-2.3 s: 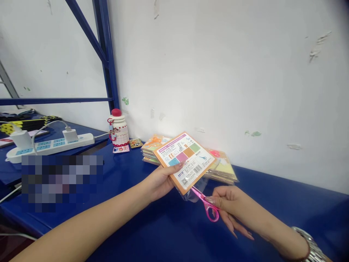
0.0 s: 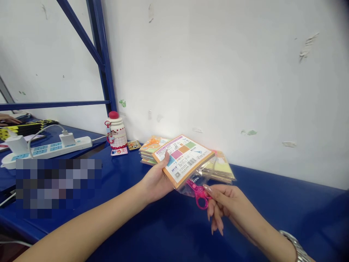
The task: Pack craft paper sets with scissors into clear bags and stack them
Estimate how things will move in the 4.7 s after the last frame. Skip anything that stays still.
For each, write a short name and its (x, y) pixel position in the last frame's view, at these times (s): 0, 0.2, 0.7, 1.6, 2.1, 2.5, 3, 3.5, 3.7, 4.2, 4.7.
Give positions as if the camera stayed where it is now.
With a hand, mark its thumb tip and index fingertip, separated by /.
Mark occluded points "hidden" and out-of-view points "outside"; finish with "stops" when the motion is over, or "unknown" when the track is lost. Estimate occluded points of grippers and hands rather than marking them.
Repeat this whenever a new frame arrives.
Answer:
pink craft paper set in clear bag: (183, 160) (188, 164) (184, 164) (183, 164) (187, 165) (194, 171) (191, 169) (193, 170) (194, 173) (193, 175) (190, 173)
pink scissors: (197, 191) (201, 191) (202, 188) (199, 190) (197, 196) (203, 200) (201, 197) hidden hidden hidden hidden
left hand: (171, 154)/(185, 156) (174, 156)/(189, 159) (175, 157)/(191, 161) (177, 159)/(194, 158) (178, 160)/(196, 159) (180, 165)/(199, 166) (181, 163)/(199, 164) (182, 167)/(197, 166) (187, 174)/(199, 169) (194, 190)/(202, 178) (188, 179)/(198, 170)
right hand: (206, 185)/(210, 209) (207, 183)/(210, 203) (210, 182)/(212, 202) (208, 182)/(199, 186) (204, 198)/(198, 185) (202, 201)/(227, 192) (201, 198)/(233, 169) (200, 198)/(235, 159) (201, 197)/(235, 158) (202, 194)/(235, 161) (209, 196)/(232, 153)

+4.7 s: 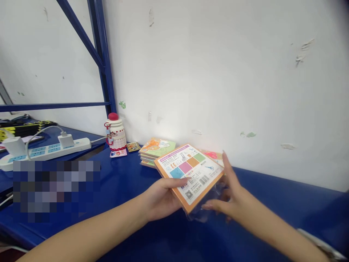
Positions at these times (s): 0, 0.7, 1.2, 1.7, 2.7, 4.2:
pink craft paper set in clear bag: (190, 176) (262, 179) (216, 203) (213, 194) (208, 203) (208, 158)
pink scissors: hidden (218, 175) (193, 202) (188, 198) (188, 203) (205, 151)
left hand: (188, 183)/(198, 173) (182, 166)/(200, 189) (206, 215)/(204, 197) (205, 209)/(204, 192) (190, 180)/(183, 162) (164, 164)/(165, 150)
right hand: (209, 200)/(232, 156) (259, 186)/(256, 185) (225, 194)/(219, 193) (216, 219)/(200, 203) (237, 192)/(230, 194) (221, 163)/(222, 161)

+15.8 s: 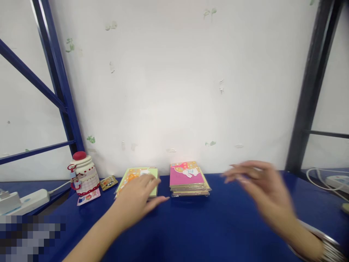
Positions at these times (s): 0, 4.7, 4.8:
green craft paper set: (139, 180) (176, 182) (180, 190)
clear plastic bag: (139, 180) (176, 182) (180, 190)
left hand: (160, 208)/(158, 185) (160, 179)/(163, 177) (164, 184)/(167, 185)

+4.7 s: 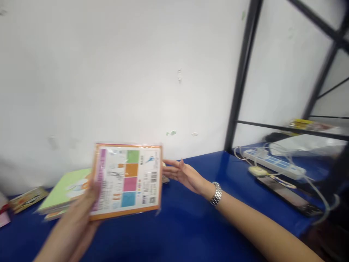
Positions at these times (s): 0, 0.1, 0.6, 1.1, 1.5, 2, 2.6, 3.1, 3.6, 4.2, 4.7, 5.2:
green craft paper set: (128, 180) (132, 189) (136, 208) (132, 204) (129, 201) (138, 212) (159, 196) (174, 176) (175, 176) (171, 179) (168, 176) (122, 222)
clear plastic bag: (128, 180) (132, 189) (136, 208) (133, 204) (131, 201) (138, 212) (119, 201) (104, 178) (115, 184) (102, 179) (86, 201) (86, 201)
orange scissors: hidden hidden hidden hidden hidden hidden (120, 216) (123, 212) (127, 207) (124, 209) (124, 209) hidden
left hand: (101, 183)/(111, 179) (108, 188)/(118, 186) (125, 213)/(129, 203) (122, 214)/(124, 206) (117, 206)/(120, 199) (116, 204)/(129, 201) (99, 194)/(112, 192) (85, 204)/(95, 186) (78, 198)/(98, 184) (75, 203)/(90, 185) (116, 218)/(127, 192) (117, 208)/(129, 200)
right hand: (181, 163)/(164, 162) (171, 168)/(155, 171) (171, 183)/(173, 171) (159, 195)/(161, 209) (165, 187)/(162, 190) (159, 195)/(152, 192) (168, 180)/(166, 177) (181, 166)/(182, 164) (183, 168)/(182, 165) (180, 169)/(179, 166) (179, 179)/(175, 171) outside

